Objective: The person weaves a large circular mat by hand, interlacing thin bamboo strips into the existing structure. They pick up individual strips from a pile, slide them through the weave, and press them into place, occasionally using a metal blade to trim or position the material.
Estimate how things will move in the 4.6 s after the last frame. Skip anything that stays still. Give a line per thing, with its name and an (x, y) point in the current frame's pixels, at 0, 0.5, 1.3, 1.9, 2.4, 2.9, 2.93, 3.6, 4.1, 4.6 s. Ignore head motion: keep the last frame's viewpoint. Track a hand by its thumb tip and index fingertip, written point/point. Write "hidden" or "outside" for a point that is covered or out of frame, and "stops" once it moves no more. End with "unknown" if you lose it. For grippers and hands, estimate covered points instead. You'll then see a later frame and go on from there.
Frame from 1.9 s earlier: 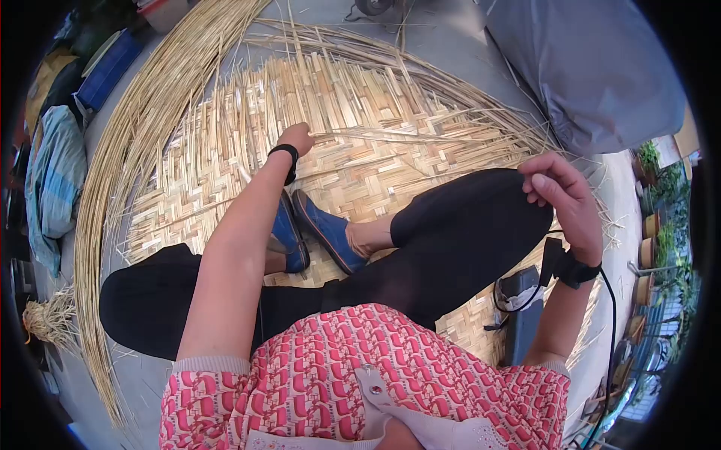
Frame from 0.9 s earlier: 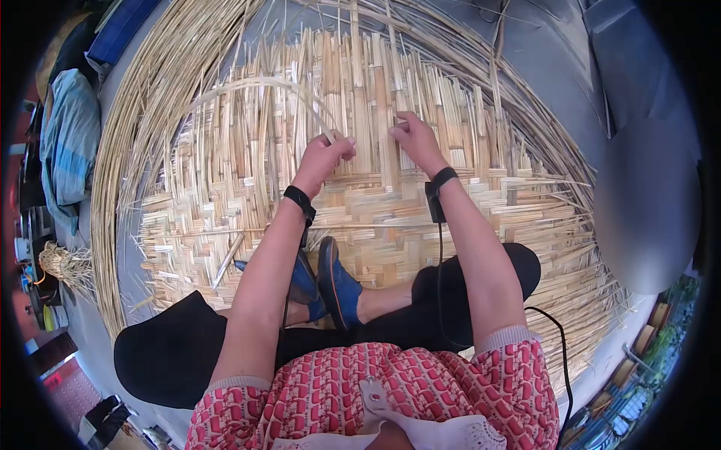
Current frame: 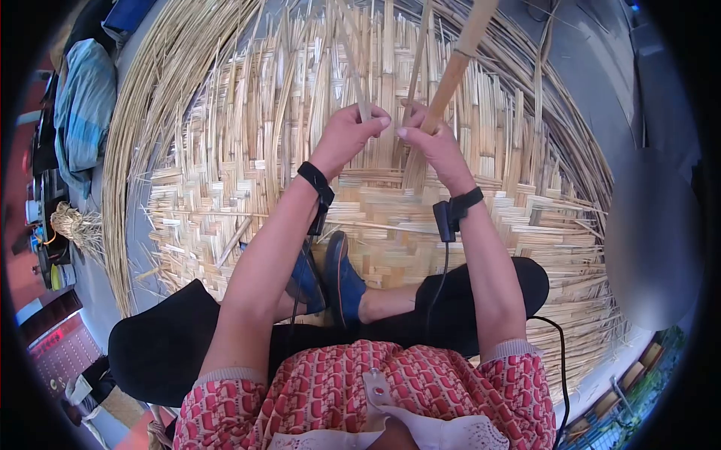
flat bamboo strip: (351, 62) (519, 174) (508, 166) (495, 181) (501, 189) (551, 203) (551, 203) (493, 174) (472, 165) (473, 168)
left hand: (386, 124)/(389, 118) (408, 143)/(402, 129) (394, 134)/(403, 129) (395, 139)/(404, 136) (390, 205)/(372, 158) (419, 142)/(424, 149) (418, 144)/(424, 151) (410, 122)/(408, 134) (401, 138)/(395, 135) (400, 154)/(413, 142)
right hand: (402, 128)/(405, 129) (461, 172)/(457, 158) (440, 160)/(437, 158) (439, 160)/(439, 161) (426, 169)/(429, 169) (475, 140)/(478, 136) (467, 138)/(470, 135) (496, 185)/(496, 168) (474, 161)/(478, 159) (477, 167)/(477, 167)

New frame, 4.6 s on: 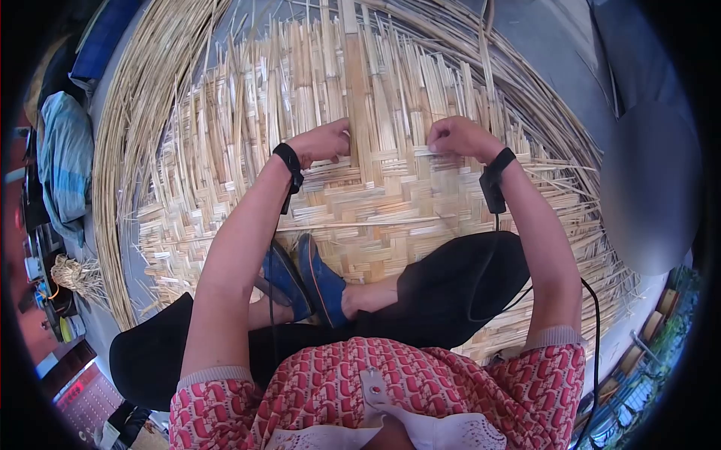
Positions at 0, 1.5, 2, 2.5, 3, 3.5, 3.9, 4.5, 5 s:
left hand: (352, 151)/(364, 136) (340, 167)/(346, 152) (418, 130)/(431, 140) (435, 120)/(445, 129) (405, 197)/(395, 161) (475, 179)/(477, 151) (490, 140)/(491, 144) (486, 158)/(476, 141) (487, 224)/(491, 187)
right hand: (432, 147)/(433, 148) (447, 160)/(446, 156) (483, 121)/(479, 120) (466, 138)/(464, 125) (483, 137)/(483, 137) (519, 160)/(525, 165) (508, 128)/(510, 124) (506, 126)/(503, 131) (488, 145)/(495, 115)

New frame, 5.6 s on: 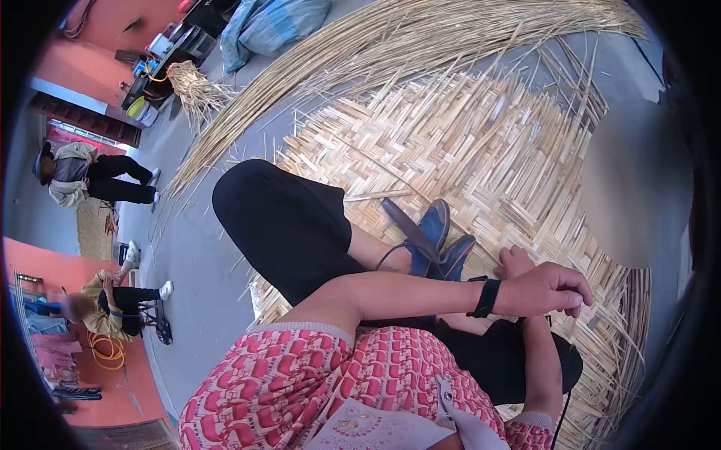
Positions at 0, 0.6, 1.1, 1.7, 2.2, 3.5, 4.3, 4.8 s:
long thin bamboo strip: (422, 197) (560, 243) (574, 280) (558, 224) (625, 221) (519, 181) (561, 224) (499, 190)
left hand: (578, 302)/(584, 306) (547, 222)/(546, 214) (570, 269)/(569, 260) (573, 246)/(571, 239) (551, 167)/(552, 163) (505, 161)/(510, 153) (543, 223)/(538, 206) (573, 197)/(571, 207)
right hand: (499, 267)/(503, 259) (589, 290)/(589, 287) (581, 306)/(583, 305) (589, 275)/(594, 270) (609, 244)/(606, 232) (571, 240)/(573, 245) (602, 254)/(600, 266) (578, 220)/(581, 220)

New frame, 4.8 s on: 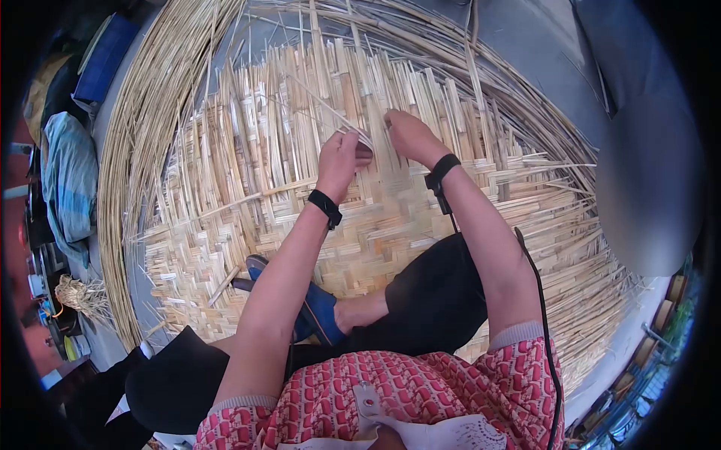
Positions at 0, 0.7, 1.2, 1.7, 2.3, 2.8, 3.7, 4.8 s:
long thin bamboo strip: (299, 184) (299, 184) (299, 184) (299, 184) (293, 183) (334, 180) (306, 185) (306, 185)
metal blade: (242, 283) (242, 283) (242, 283) (275, 272) (387, 275) stops
left hand: (352, 129)/(364, 136) (356, 121)/(374, 138) (257, 205)/(261, 195) (247, 173)/(263, 165) (355, 203)/(354, 151) (433, 180)/(428, 147) (406, 122)/(420, 129) (468, 170)/(475, 165)
right hand: (391, 131)/(395, 125) (373, 133)/(374, 127) (360, 234)/(354, 212) (320, 261)/(306, 258) (417, 158)/(417, 152) (472, 156)/(478, 159) (438, 133)/(435, 122) (507, 131)/(520, 140)

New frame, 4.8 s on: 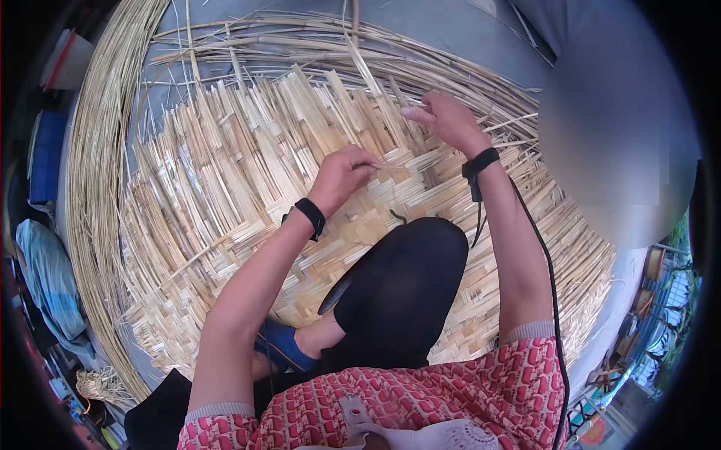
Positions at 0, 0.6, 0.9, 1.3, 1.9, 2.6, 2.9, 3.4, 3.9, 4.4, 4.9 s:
long thin bamboo strip: (239, 231) (239, 231) (239, 231) (239, 231) (170, 280) (227, 246) (216, 223) (189, 269) (155, 281) (158, 314) (134, 260)
left hand: (371, 172)/(378, 163) (359, 152)/(356, 135) (231, 187)/(234, 168) unknown
right hand: (403, 113)/(425, 115) (372, 118)/(375, 115) (377, 139)/(395, 112) (344, 214)/(359, 166) (202, 253)/(202, 249) (207, 246)/(210, 244) (205, 238)/(205, 232) (202, 224)/(206, 216) (175, 241)/(174, 227) (176, 279)/(174, 276) (168, 259)/(169, 253)

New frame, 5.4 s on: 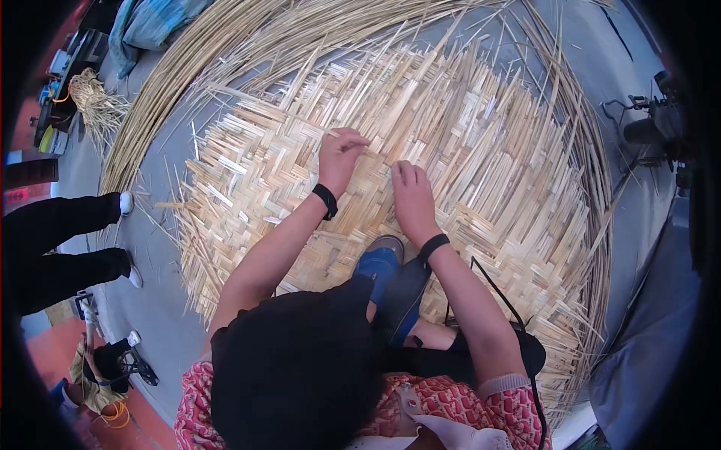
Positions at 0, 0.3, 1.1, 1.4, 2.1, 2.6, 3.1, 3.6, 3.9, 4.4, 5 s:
long thin bamboo strip: (310, 124) (289, 106) (272, 169) (273, 178) (311, 80) (308, 95) (297, 107) (282, 107) (267, 134) (269, 140) (267, 144)
left hand: (353, 146)/(359, 144) (334, 104)/(334, 102) (341, 117)/(337, 111) (338, 114)/(334, 110) (342, 122)/(350, 107) (337, 113)/(333, 107) (337, 127)/(326, 117) (276, 105)/(287, 104) (315, 87)/(312, 87) (288, 81)/(289, 74) (290, 120)/(299, 112)
right hand: (402, 181)/(402, 162) (371, 153)/(366, 140) (363, 159)/(362, 152) (362, 165)/(361, 159) (361, 144)/(363, 142) (362, 144)/(364, 141) (361, 145)/(365, 143) (334, 133)/(330, 122) (325, 139)/(321, 132) (303, 102)/(307, 100) (314, 127)/(313, 121)

